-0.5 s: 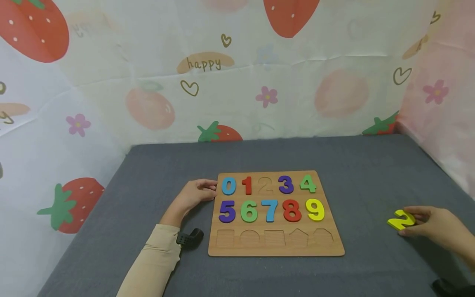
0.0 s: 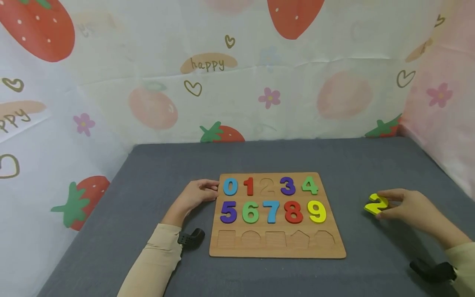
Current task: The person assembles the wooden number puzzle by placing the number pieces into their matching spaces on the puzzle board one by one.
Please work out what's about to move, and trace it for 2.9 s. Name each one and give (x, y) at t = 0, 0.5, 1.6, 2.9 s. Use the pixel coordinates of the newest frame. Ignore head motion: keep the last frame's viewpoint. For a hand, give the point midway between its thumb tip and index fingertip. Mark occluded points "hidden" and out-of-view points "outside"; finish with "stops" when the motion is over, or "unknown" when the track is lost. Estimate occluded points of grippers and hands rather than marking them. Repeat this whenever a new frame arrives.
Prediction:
yellow wooden number 2 piece: (376, 204) (332, 183) (279, 182) (267, 187)
right hand: (362, 200) (321, 181) (274, 179) (262, 183)

